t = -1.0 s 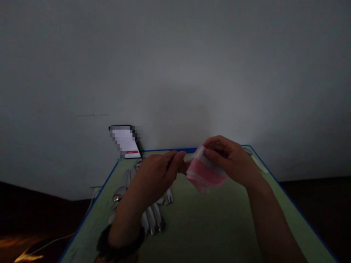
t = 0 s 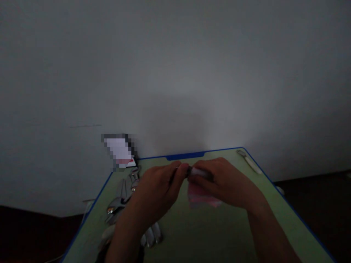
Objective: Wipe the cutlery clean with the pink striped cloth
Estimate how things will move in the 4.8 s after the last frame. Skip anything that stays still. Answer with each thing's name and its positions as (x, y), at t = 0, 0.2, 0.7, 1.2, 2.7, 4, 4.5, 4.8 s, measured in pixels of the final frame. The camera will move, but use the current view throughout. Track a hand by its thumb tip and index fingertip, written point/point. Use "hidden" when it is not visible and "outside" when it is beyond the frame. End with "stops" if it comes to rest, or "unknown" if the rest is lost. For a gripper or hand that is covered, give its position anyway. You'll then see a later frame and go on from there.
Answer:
pink and white striped cloth: (203, 191) (205, 200) (217, 204) (235, 213) (217, 193) (208, 224) (234, 213) (229, 212)
white-handled fork: (189, 172) (191, 173) (197, 176) (205, 181) (193, 187) (181, 184) (202, 188) (206, 187)
left hand: (187, 170)/(184, 181) (192, 173)/(190, 185) (192, 173)/(193, 183) (191, 174)/(194, 173) (195, 198)/(190, 200) (196, 176)/(180, 196) (188, 177)/(182, 185) (186, 202)/(186, 175)
right hand: (192, 180)/(199, 184) (192, 183)/(198, 186) (203, 181)/(209, 187) (211, 185)/(216, 192) (207, 170)/(211, 180) (192, 201)/(192, 202) (215, 191)/(216, 195) unknown

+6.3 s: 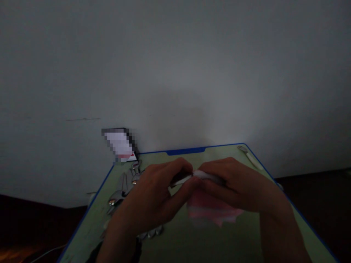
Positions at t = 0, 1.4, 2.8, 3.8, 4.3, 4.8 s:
pink and white striped cloth: (211, 204) (215, 205) (221, 195) (213, 196) (214, 192) (212, 196)
left hand: (195, 183)/(192, 183) (191, 180)/(188, 180) (183, 179)/(181, 179) (191, 181)/(190, 179) (188, 181)/(186, 178) (191, 182)/(191, 180)
right hand: (199, 188)/(205, 190) (201, 190)/(203, 188) (203, 188)/(204, 176) (199, 191)/(196, 178) (203, 187)/(198, 174) (199, 191)/(194, 175)

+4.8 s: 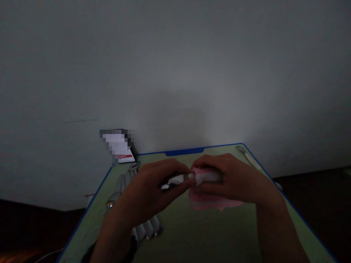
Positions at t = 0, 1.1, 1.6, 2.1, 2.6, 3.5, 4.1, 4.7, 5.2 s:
pink and white striped cloth: (211, 194) (205, 184) (202, 187) (209, 183) (205, 184) (211, 201) (228, 201) (214, 199) (217, 202)
white-handled fork: (188, 178) (183, 171) (181, 173) (181, 171) (184, 172) (183, 177) (185, 180) (185, 181) (186, 165)
left hand: (190, 182)/(190, 179) (183, 176)/(182, 172) (183, 176)/(183, 171) (181, 177)/(179, 171) (185, 177)/(182, 172) (190, 183)/(181, 191) (179, 187)/(171, 192) (180, 186)/(172, 195) (180, 175)/(179, 154)
right hand: (198, 190)/(193, 174) (202, 175)/(194, 160) (197, 178)/(189, 165) (204, 179)/(196, 162) (200, 181)/(193, 165) (199, 186)/(194, 181) (210, 187)/(204, 180) (199, 192)/(196, 183) (200, 183)/(197, 178)

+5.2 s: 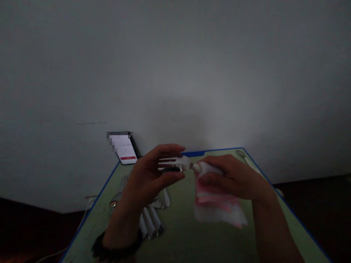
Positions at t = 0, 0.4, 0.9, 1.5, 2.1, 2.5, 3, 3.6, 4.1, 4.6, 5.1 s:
pink and white striped cloth: (217, 199) (206, 178) (204, 155) (200, 178) (199, 163) (204, 165) (206, 177) (218, 156) (209, 141) (197, 146) (197, 146)
white-handled fork: (190, 165) (174, 159) (173, 150) (177, 153) (179, 157) (180, 157) (179, 152) (176, 160) (184, 150) (195, 150) (195, 151)
left hand: (184, 174)/(184, 155) (174, 156)/(175, 160) (179, 156)/(181, 156) (179, 151)/(180, 152) (183, 156)/(182, 156) (190, 160)/(191, 159) (190, 156)/(190, 157) (178, 161)/(181, 161) (186, 156)/(190, 162) (194, 157)/(191, 175) (196, 159)/(194, 175)
right hand: (202, 182)/(199, 178) (209, 159)/(197, 166) (215, 137)/(199, 137) (202, 169)/(187, 156) (208, 167)/(202, 160) (205, 174)/(209, 165) (198, 167)/(207, 158) (219, 140)/(218, 141) (223, 131)/(212, 129) (212, 136)/(202, 139) (203, 144)/(199, 145)

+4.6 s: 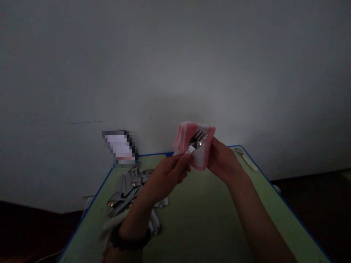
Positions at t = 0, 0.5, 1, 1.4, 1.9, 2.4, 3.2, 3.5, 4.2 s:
pink and white striped cloth: (195, 144) (194, 143) (196, 139) (197, 136) (207, 135) (194, 133) (196, 137) (200, 132) (200, 133)
white-handled fork: (192, 148) (192, 149) (186, 150) (193, 158) (192, 156) (186, 150) (188, 154) (186, 150) (188, 153)
left hand: (191, 155)/(188, 172) (194, 157)/(192, 173) (189, 153)/(189, 168) (198, 164)/(197, 176) (192, 165)/(192, 178) (189, 157)/(190, 170) (188, 158)/(187, 178) (184, 158)/(187, 174) (186, 160)/(191, 174)
right hand: (209, 133)/(200, 137) (200, 142)/(196, 142) unknown

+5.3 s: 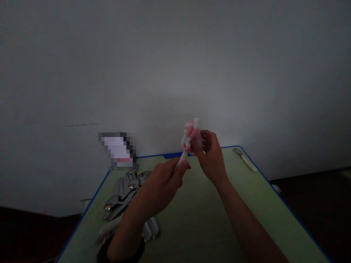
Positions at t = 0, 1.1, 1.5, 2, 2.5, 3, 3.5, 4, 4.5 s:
pink and white striped cloth: (192, 135) (196, 142) (198, 142) (198, 147) (202, 157) (193, 161) (188, 167) (193, 175) (192, 177)
white-handled fork: (184, 156) (180, 147) (173, 149) (171, 183) (185, 171) (179, 157) (179, 160) stops
left hand: (188, 164)/(190, 172) (178, 155)/(183, 168) (176, 156)/(171, 136) (183, 159)/(185, 165) (182, 161)/(182, 162) (177, 156)/(175, 159) (180, 157)/(179, 155) (180, 169)/(182, 167) (180, 168)/(178, 177)
right hand: (194, 143)/(198, 134) (203, 139)/(196, 142) (206, 139)/(200, 142) (206, 142)/(200, 149) (203, 147)/(206, 158) (201, 159)/(191, 160) (187, 162)/(183, 163) (191, 175)/(192, 175) (189, 178)/(186, 176)

